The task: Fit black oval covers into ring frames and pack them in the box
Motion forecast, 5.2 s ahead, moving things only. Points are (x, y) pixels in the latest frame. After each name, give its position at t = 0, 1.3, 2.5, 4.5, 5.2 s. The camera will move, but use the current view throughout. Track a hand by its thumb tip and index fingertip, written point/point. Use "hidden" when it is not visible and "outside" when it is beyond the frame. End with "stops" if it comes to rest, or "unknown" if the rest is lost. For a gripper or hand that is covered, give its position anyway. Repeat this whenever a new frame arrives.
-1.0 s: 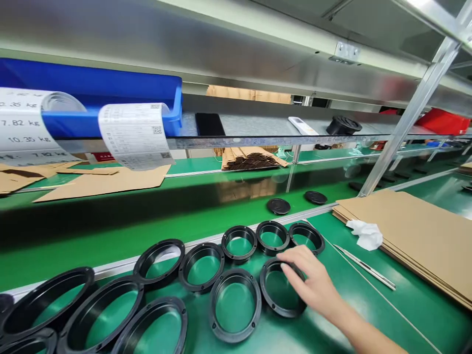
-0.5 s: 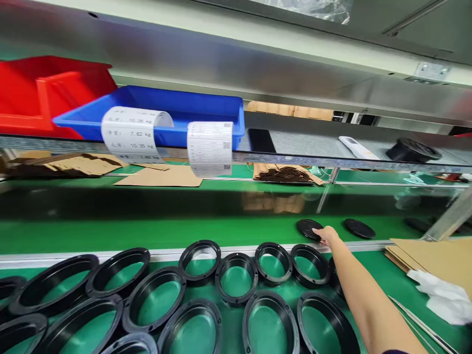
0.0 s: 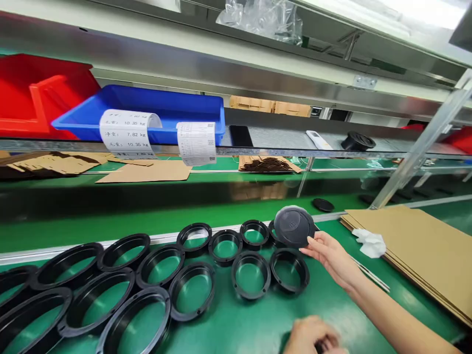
black oval vent cover: (294, 226) (267, 310) (295, 261) (302, 280) (302, 280)
black oval vent cover: (322, 205) (322, 205) (322, 205) (270, 211) (250, 302)
right hand: (308, 236)/(311, 240) (287, 294)/(268, 288) (284, 283)/(290, 246) (279, 215)/(282, 217) (262, 288)/(249, 282)

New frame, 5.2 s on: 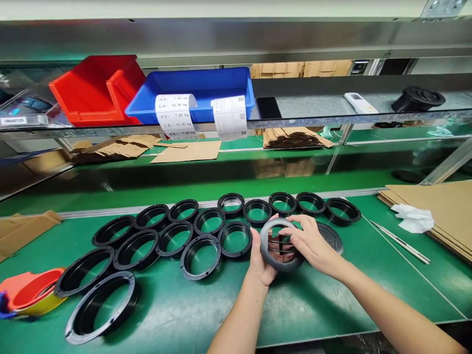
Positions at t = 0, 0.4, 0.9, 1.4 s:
black oval vent cover: (282, 244) (279, 242) (294, 237) (277, 243)
left hand: (253, 228)/(275, 218) (249, 225)/(274, 216) (255, 227)/(268, 222) (244, 224)/(248, 224)
right hand: (291, 237)/(279, 234) (298, 237)/(282, 227) (291, 254)/(289, 215) (274, 257)/(275, 224)

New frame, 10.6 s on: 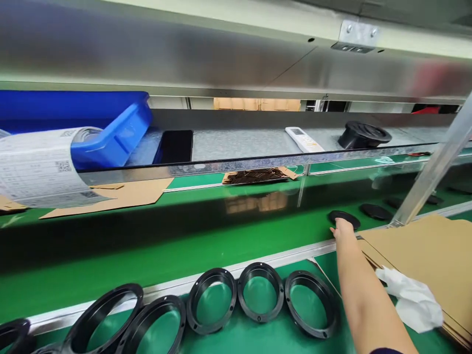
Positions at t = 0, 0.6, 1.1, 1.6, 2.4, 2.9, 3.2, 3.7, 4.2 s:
black oval vent cover: hidden (260, 247) hidden hidden hidden outside outside outside (300, 307)

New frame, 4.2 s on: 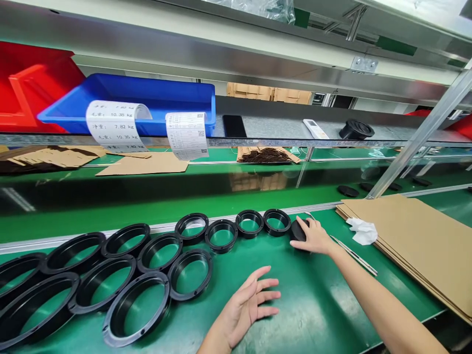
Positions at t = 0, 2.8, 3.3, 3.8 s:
black ring frame: (249, 223) (249, 223) (249, 223) (256, 236)

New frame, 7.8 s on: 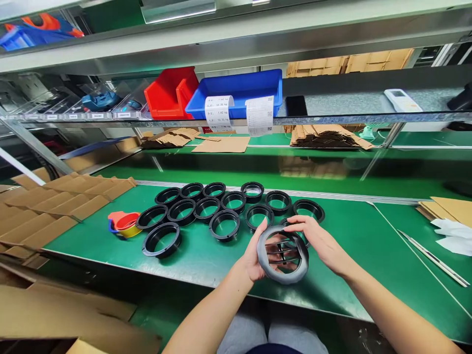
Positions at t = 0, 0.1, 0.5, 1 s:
black oval vent cover: (282, 255) (284, 251) (291, 247) (305, 252)
left hand: (265, 219)/(288, 238) (267, 218)/(289, 237) (275, 215)/(297, 234) (286, 218)/(317, 240)
right hand: (304, 227)/(285, 230) (306, 233)/(285, 231) (319, 249)/(294, 232) (305, 268)/(297, 220)

